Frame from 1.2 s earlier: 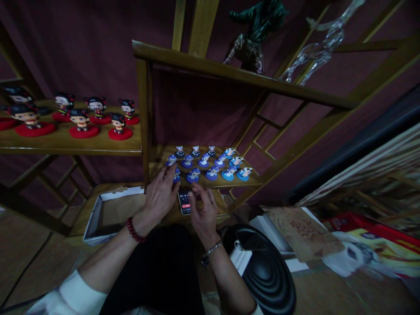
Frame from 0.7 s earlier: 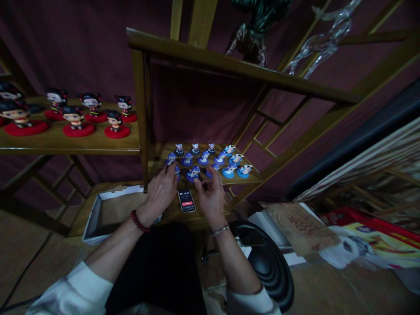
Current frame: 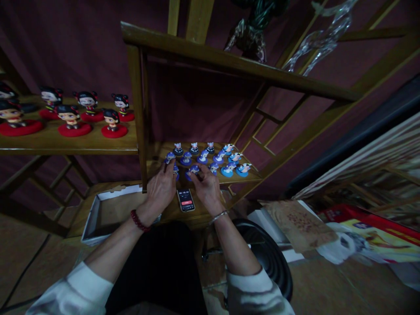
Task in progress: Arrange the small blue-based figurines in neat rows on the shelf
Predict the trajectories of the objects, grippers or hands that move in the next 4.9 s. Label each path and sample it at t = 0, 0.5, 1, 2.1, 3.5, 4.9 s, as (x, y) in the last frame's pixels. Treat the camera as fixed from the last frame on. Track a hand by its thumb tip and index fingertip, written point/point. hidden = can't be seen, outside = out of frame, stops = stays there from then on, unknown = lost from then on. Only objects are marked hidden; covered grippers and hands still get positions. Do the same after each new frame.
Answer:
left hand: (174, 174)/(175, 159) (174, 175)/(174, 160) (175, 175)/(173, 161) (170, 154)/(176, 158) stops
right hand: (190, 172)/(193, 165) (189, 172)/(192, 165) (189, 173)/(192, 166) (190, 174)/(192, 166) (193, 174)/(196, 160) (188, 159)/(180, 156)

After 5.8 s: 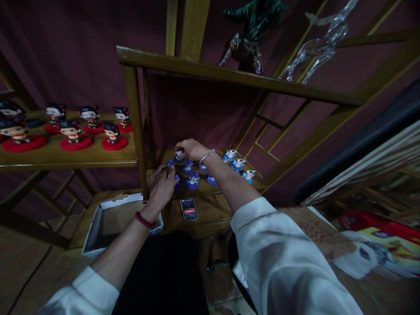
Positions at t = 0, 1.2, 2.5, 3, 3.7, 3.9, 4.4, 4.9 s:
right hand: (181, 157)/(175, 152) (179, 158)/(172, 155) (197, 156)/(190, 150) (195, 157)/(190, 154) (192, 156)/(188, 154) (192, 157)/(187, 154) (202, 149)/(198, 146) (213, 152)/(205, 148)

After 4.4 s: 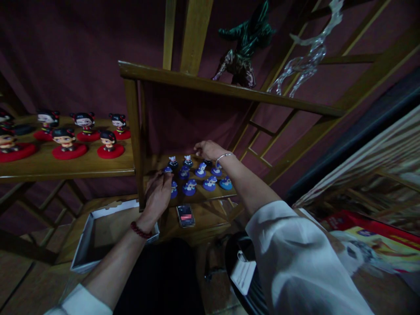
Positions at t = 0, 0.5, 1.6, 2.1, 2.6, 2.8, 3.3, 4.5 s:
right hand: (198, 155)/(194, 151) (208, 158)/(201, 153) (204, 158)/(199, 156) (203, 159)/(198, 157) (203, 158)/(199, 158) (204, 159)/(199, 158) (204, 158)/(199, 158) (219, 162)/(214, 155)

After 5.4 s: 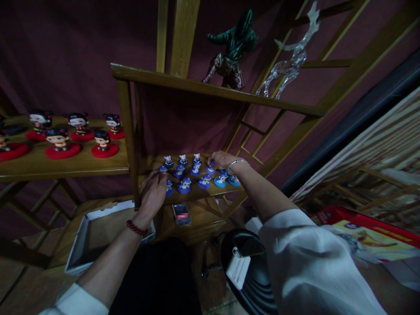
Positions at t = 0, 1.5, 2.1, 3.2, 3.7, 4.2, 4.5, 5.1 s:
left hand: (164, 171)/(169, 177) (164, 175)/(169, 176) (165, 182)/(167, 172) (164, 210)/(170, 197) stops
right hand: (213, 170)/(209, 166) (220, 155)/(217, 154) (205, 165)/(200, 160) (186, 165)/(182, 160) (179, 175)/(174, 167) (179, 173)/(175, 168) (179, 173)/(175, 169) (179, 171)/(175, 165)

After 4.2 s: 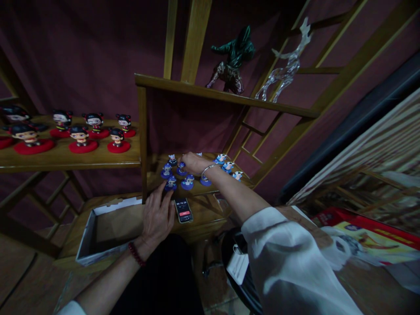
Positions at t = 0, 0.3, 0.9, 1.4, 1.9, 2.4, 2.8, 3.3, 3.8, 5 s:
right hand: (183, 171)/(179, 166) (183, 171)/(179, 167) (183, 169)/(179, 163) (192, 181)/(189, 174) (189, 184)/(184, 178) (206, 159)/(201, 156) (205, 157)/(200, 156) (202, 160)/(196, 154) (203, 158)/(199, 156) (189, 160)/(185, 157)

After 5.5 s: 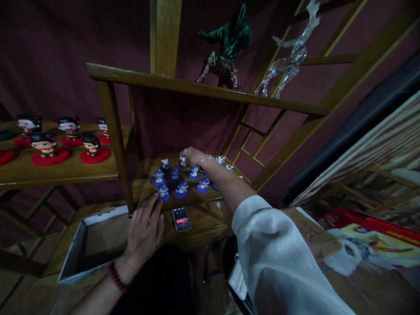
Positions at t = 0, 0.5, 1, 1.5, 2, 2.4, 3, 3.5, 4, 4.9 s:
left hand: (160, 215)/(163, 202) (160, 215)/(164, 201) (160, 216)/(163, 201) (158, 217)/(161, 202) (158, 218)/(161, 203) (159, 217)/(161, 202) (159, 217)/(160, 202) (158, 217)/(161, 201) (157, 216)/(160, 200) (160, 229)/(167, 216)
right hand: (186, 164)/(181, 162) (186, 162)/(182, 157) (189, 161)/(187, 158) (192, 163)/(189, 160) (202, 174)/(197, 168) (201, 188)/(201, 174) (200, 186)/(200, 176) (199, 186)/(200, 173) (199, 187)/(202, 171) (200, 190)/(205, 173)

